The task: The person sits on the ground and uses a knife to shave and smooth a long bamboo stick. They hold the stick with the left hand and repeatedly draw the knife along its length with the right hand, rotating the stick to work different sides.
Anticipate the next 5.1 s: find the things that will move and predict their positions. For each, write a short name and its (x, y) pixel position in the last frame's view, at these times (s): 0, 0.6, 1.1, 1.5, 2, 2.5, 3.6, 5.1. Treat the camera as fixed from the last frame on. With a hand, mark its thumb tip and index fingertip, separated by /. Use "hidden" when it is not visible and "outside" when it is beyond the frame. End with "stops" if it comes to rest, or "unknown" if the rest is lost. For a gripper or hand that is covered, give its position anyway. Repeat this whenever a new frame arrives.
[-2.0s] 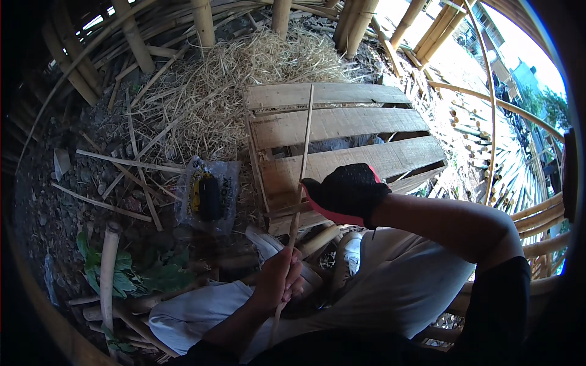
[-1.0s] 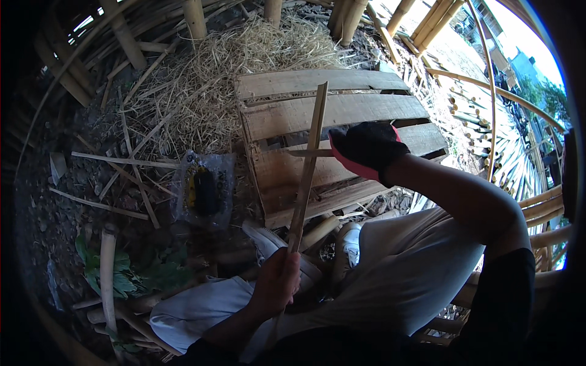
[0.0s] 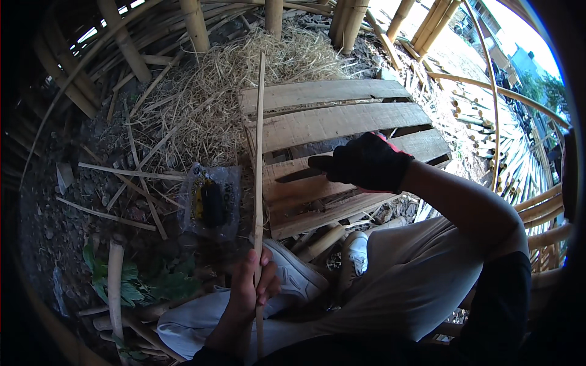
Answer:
long thin bamboo strip: (259, 199) (267, 200) (247, 198) (238, 195) (283, 203) (276, 204) (267, 208) (288, 207)
small knife: (319, 171) (345, 144) (333, 147) (323, 133) (318, 144) (346, 123) (393, 91) (300, 206)
left hand: (247, 248)/(265, 265) (255, 247)/(271, 261) (239, 246)/(258, 254) (225, 245)/(250, 259) (260, 247)/(277, 267) (257, 238)/(276, 251) (256, 243)/(280, 251) (274, 242)/(290, 253)
right hand: (336, 173)/(318, 159) (357, 155)/(346, 142) (350, 160)/(344, 151) (338, 149)/(333, 141) (331, 144)/(334, 140) (348, 133)/(357, 132) (402, 113)/(403, 124) (306, 215)/(307, 203)

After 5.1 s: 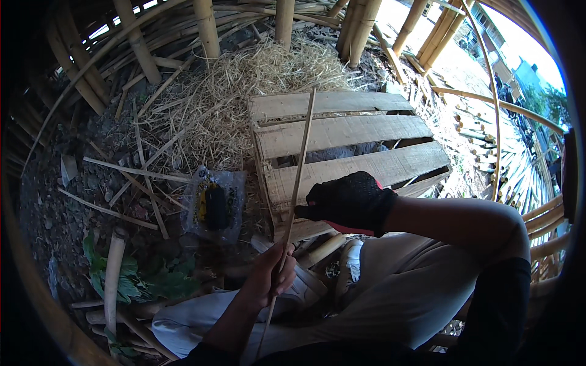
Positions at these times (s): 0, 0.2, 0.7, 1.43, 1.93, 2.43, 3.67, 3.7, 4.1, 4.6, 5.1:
long thin bamboo strip: (292, 210) (294, 211) (296, 216) (295, 219) (295, 220) (306, 220) (281, 206) (283, 205) (284, 212) (286, 216) (285, 210)
small knife: (304, 210) (299, 210) (299, 221) (307, 207) (315, 166) (322, 171) (295, 175) (302, 152) (288, 203) (337, 99) (302, 176)
left hand: (277, 243)/(292, 255) (276, 244)/(295, 253) (280, 245)/(295, 254) (281, 241)/(296, 250) (284, 241)/(297, 249) (289, 246)/(302, 255) (271, 238)/(284, 248) (271, 240)/(284, 249) (273, 241)/(285, 249) stops
right hand: (309, 218)/(310, 207) (310, 224)/(312, 211) (305, 230)/(322, 213) (310, 217)/(330, 200) (320, 173)/(336, 167) (329, 182)/(330, 180) (302, 162)/(308, 155) (307, 146)/(312, 139) (292, 187)/(313, 192) (330, 90)/(352, 111) (305, 159)/(325, 170)

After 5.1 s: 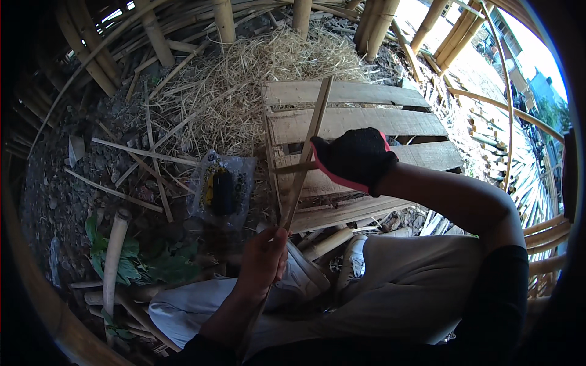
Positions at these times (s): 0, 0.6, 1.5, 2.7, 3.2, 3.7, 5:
long thin bamboo strip: (293, 199) (285, 197) (289, 200) (291, 201) (293, 203) (309, 205) (305, 202)
small knife: (313, 166) (315, 157) (307, 168) (326, 108) (331, 90) (373, 94) (365, 62)
left hand: (283, 231)/(290, 239) (268, 227)/(284, 238) (272, 227)/(286, 241) (277, 225)/(289, 237) (276, 227)/(290, 241) (287, 233)/(301, 247) (285, 230)/(300, 244)
right hand: (317, 147)/(337, 160) (319, 151)/(333, 165) (314, 152)/(328, 161) (326, 98)/(346, 110) (335, 79)/(352, 95) (375, 93)/(386, 95) (363, 69)/(366, 71)

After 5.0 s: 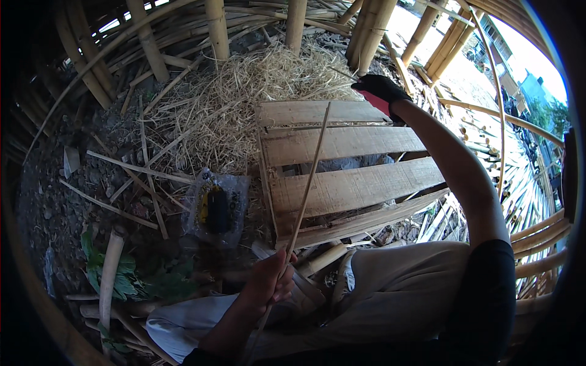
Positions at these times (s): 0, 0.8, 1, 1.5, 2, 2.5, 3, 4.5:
long thin bamboo strip: (299, 222) (293, 222) (291, 220) (293, 220) (287, 211) (281, 211) (285, 216) (292, 218)
small knife: (355, 80) (304, 112) (299, 110) (306, 96) (321, 144) (324, 124) (335, 132) (376, 128)
left hand: (279, 250)/(294, 263) (274, 250)/(290, 263) (273, 249)/(290, 262) (274, 249)/(292, 262) (257, 257)/(284, 270) (255, 252)/(281, 264) (261, 253)/(285, 265) (269, 253)/(289, 266)
right hand: (353, 88)/(356, 89) (309, 109)/(316, 117) (303, 114)/(310, 116) (309, 101)/(317, 107) (330, 147)/(325, 145) (328, 129)/(335, 132) (350, 134)/(348, 134) (380, 130)/(380, 131)

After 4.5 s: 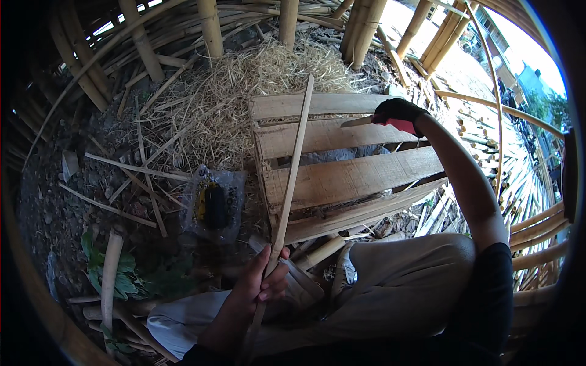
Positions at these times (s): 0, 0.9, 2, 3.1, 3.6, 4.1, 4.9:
small knife: (369, 120) (373, 130) (340, 121) (359, 92) (350, 111) (293, 166) (294, 207)
right hand: (372, 122)/(373, 123) (377, 123)/(380, 129) (346, 119)/(359, 126) (360, 94)/(370, 105) (353, 120)/(360, 121) (304, 167)/(322, 171) (297, 219)/(317, 209)

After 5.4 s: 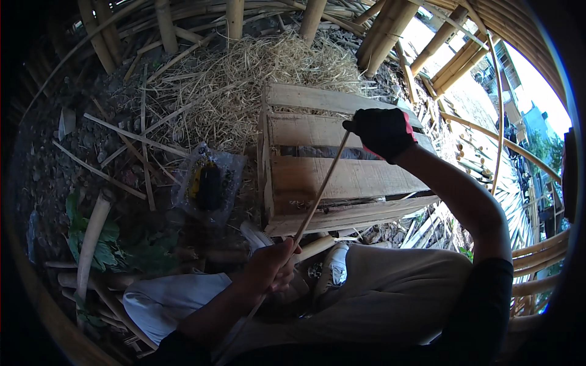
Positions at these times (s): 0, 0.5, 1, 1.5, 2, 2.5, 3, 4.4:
long thin bamboo strip: (306, 222) (304, 215) (306, 216) (305, 217) (302, 206) (302, 206) (295, 204) (289, 200)
small knife: (312, 197) (322, 198) (329, 175) (337, 164) (329, 173) (320, 183) (308, 196) (296, 202)
left hand: (287, 235)/(298, 253) (288, 242)/(296, 253) (292, 241)/(296, 251) (287, 242)/(295, 251) (283, 237)/(291, 247) (288, 240)/(291, 246) (274, 234)/(288, 246) (268, 229)/(284, 240)
right hand: (347, 125)/(352, 126) (322, 208)/(341, 197) (328, 183)/(344, 179) (343, 171)/(357, 164) (386, 116)/(379, 111) (403, 87)/(412, 92) (311, 205)/(335, 196) (303, 212)/(322, 204)

